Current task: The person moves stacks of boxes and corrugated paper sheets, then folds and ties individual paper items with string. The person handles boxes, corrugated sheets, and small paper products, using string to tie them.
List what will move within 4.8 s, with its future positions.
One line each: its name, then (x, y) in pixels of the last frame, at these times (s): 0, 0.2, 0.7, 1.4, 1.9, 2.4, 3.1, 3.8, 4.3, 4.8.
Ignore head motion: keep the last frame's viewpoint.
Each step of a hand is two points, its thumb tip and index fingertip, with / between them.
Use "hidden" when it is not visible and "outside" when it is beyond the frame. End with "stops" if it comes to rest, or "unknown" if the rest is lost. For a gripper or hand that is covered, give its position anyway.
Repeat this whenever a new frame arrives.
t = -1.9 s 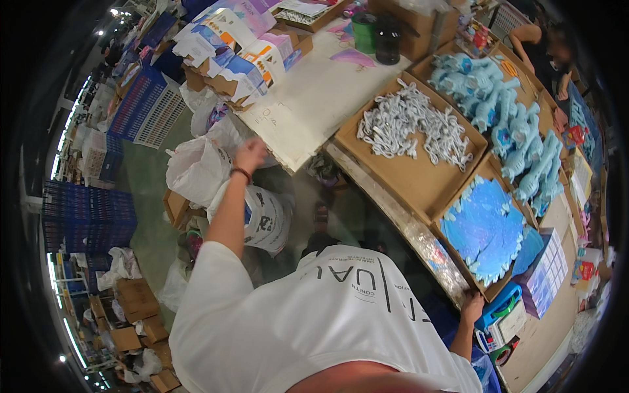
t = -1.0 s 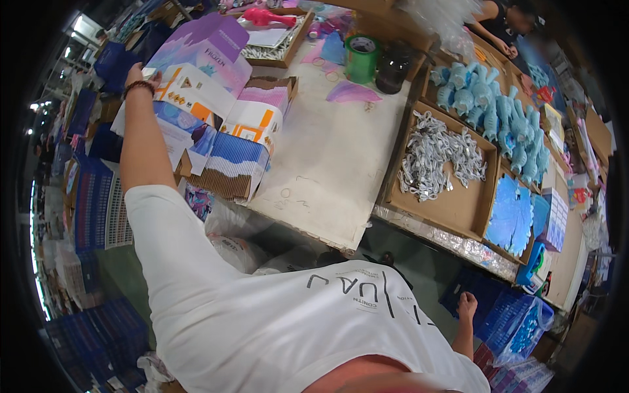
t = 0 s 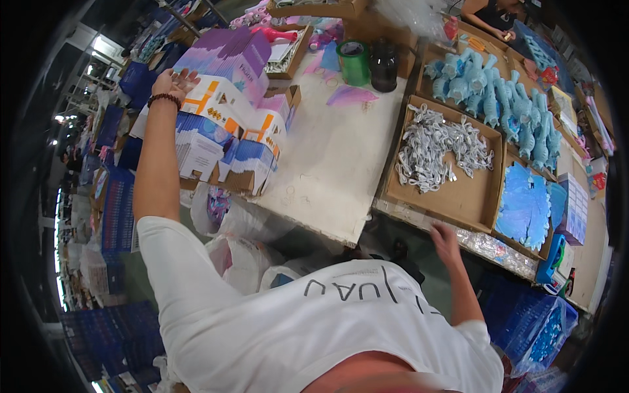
bundle of flat purple printed boxes: (216, 105) (261, 135) (352, 203) (333, 157) (322, 158) (334, 156) stops
white and orange paper band: (214, 100) (265, 133) (367, 205) (343, 162) (327, 158) (348, 160) stops
thin white plastic string: hidden hidden (372, 203) (359, 165) (363, 170) hidden hidden (331, 157) (333, 155) (356, 167)
small metal snips: hidden hidden hidden hidden hidden hidden hidden (393, 165) (338, 160) (391, 164)
left hand: (170, 71)/(178, 74) (191, 85)/(202, 92) (336, 170)/(345, 174) (329, 147)/(339, 150) (335, 158)/(344, 159) (302, 144)/(300, 140) (314, 155)/(309, 147) (325, 158)/(318, 157) (327, 158)/(321, 158) (308, 149)/(308, 149)
right hand: (431, 232)/(431, 226) (357, 197)/(362, 170) (388, 246)/(386, 219) (413, 234)/(413, 227) (444, 275)/(444, 272) (520, 274)/(521, 272) (524, 266)/(529, 264) (400, 181)/(401, 177) (346, 172)/(351, 171) (400, 181)/(401, 178)

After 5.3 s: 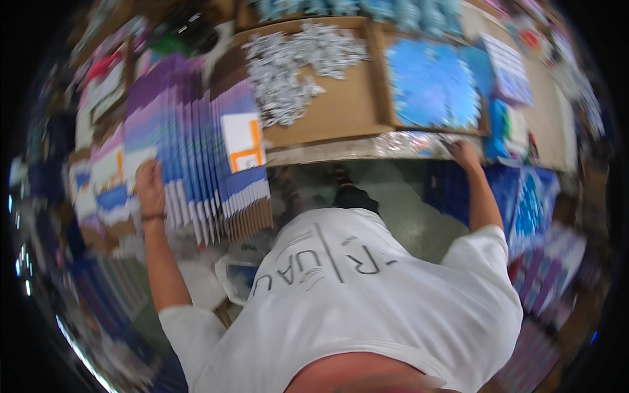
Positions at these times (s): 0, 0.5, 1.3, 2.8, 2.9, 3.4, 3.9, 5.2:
bundle of flat purple printed boxes: (197, 147) (196, 151) (171, 157) (198, 157) stops
white and orange paper band: (243, 142) (243, 142) (284, 122) (365, 128) (383, 131) (473, 116) (534, 193) (479, 303)
thin white plastic string: (218, 152) (246, 151) (246, 151) hidden hidden (371, 161) (507, 190) (506, 343)
left hand: (157, 166)/(155, 163) (172, 165)/(166, 161) (240, 164)/(228, 134) (231, 159)/(226, 136) (230, 164)/(226, 137) (241, 156)/(235, 141) (334, 166)/(324, 144) (486, 301)/(491, 295)
right hand: (448, 147)/(452, 146) (281, 173)/(291, 117) (290, 134)/(294, 128) (442, 135)/(436, 130) (471, 142)/(467, 133) (592, 206)/(588, 194) (590, 186)/(590, 177) (497, 323)/(498, 313)

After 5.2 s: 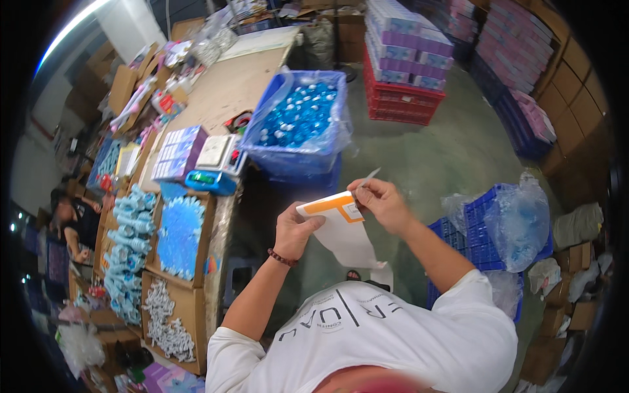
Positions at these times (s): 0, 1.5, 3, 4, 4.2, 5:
white and orange paper band: (339, 221) (401, 74) (363, 34) (327, 27) (319, 29) (305, 31)
thin white plastic string: (370, 178) (396, 34) (344, 1) hidden hidden (295, 20)
left hand: (323, 221)/(319, 210) (391, 66)/(392, 67) (348, 28)/(345, 28) (335, 32)/(330, 32) (322, 34)/(319, 34) (302, 39)/(298, 38)
right hand: (358, 192)/(348, 190) (416, 71)/(410, 73) (372, 29)/(370, 26) (341, 32)/(340, 35) (333, 23)/(329, 15) (316, 32)/(309, 26)

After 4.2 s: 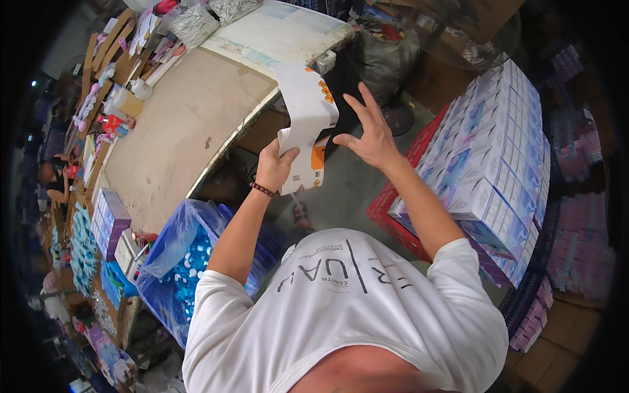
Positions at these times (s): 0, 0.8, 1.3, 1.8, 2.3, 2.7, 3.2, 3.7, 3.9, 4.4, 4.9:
white and orange paper band: (307, 123) (280, 106) (291, 100) (293, 115) (280, 97) (245, 100) (248, 125) (234, 109) (274, 142) (268, 129) (228, 96)
thin white plastic string: hidden (269, 89) (275, 86) (271, 93) (248, 72) (252, 84) (259, 100) (266, 117) (266, 115) (272, 110) (277, 105)
left hand: (299, 149)/(296, 139) (271, 119)/(267, 109) (285, 111)/(283, 105) (281, 112)/(290, 111) (268, 100)/(271, 96) (226, 96)/(238, 92) (233, 115)/(244, 102) (224, 102)/(219, 101) (263, 128)/(259, 124) (256, 119)/(256, 117) (216, 89)/(219, 85)
right hand: (336, 139)/(347, 101) (292, 131)/(278, 111) (303, 104)/(286, 95) (300, 113)/(287, 93) (285, 83)/(291, 64) (275, 71)/(264, 82) (275, 101)/(272, 103) (287, 122)/(291, 125) (271, 103)/(276, 103) (290, 135)/(285, 137) (318, 124)/(317, 136)

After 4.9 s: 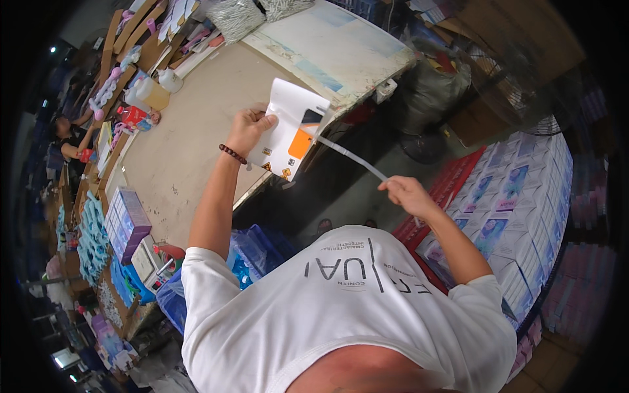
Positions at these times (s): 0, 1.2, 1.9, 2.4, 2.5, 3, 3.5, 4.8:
white and orange paper band: (290, 130) (343, 152) (320, 137) (327, 134) (330, 137) (352, 137) (349, 138) (340, 131)
thin white plastic string: (349, 155) (347, 146) (365, 120) (360, 128) (362, 130) (345, 143) (341, 144) (336, 138)
left hand: (277, 119)/(278, 112) (322, 137)/(320, 132) (304, 127)/(305, 126) (306, 126)/(304, 122) (310, 130)/(308, 125) (338, 143)/(335, 137) (336, 150)/(337, 144) (332, 145)/(331, 141)
right hand: (387, 184)/(383, 194) (361, 162)/(358, 166) (401, 136)/(391, 132) (351, 156)/(351, 162) (349, 152)/(347, 158) (354, 135)/(359, 135) (357, 133)/(351, 138) (336, 136)/(338, 126)

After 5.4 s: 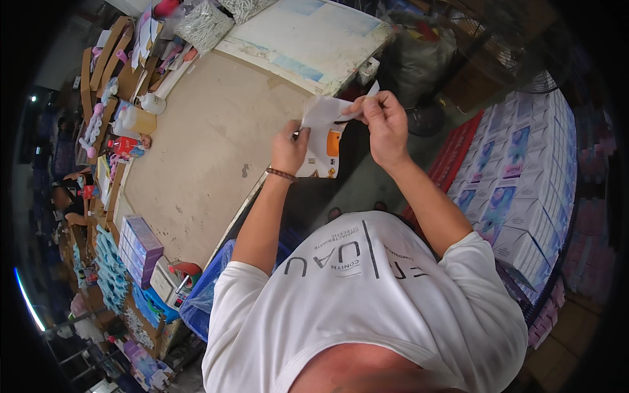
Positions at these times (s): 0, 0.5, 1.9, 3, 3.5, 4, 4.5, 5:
white and orange paper band: (321, 136) (322, 128) (323, 145) (350, 123) (355, 67) (415, 21) (408, 41) (406, 47)
thin white plastic string: (352, 110) (329, 120) (317, 135) (354, 118) (358, 63) (427, 14) hidden hidden
left hand: (304, 132)/(301, 128) (303, 125)/(299, 122) (319, 148)/(306, 143) (337, 115)/(335, 110) (321, 60)/(320, 62) (319, 97)/(304, 77) stops
right hand: (370, 100)/(367, 107) (331, 134)/(331, 140) (322, 140)/(319, 124) (373, 83)/(366, 85) (377, 65)/(375, 69) (419, 24)/(423, 29) (411, 43)/(414, 46) (406, 51)/(408, 56)

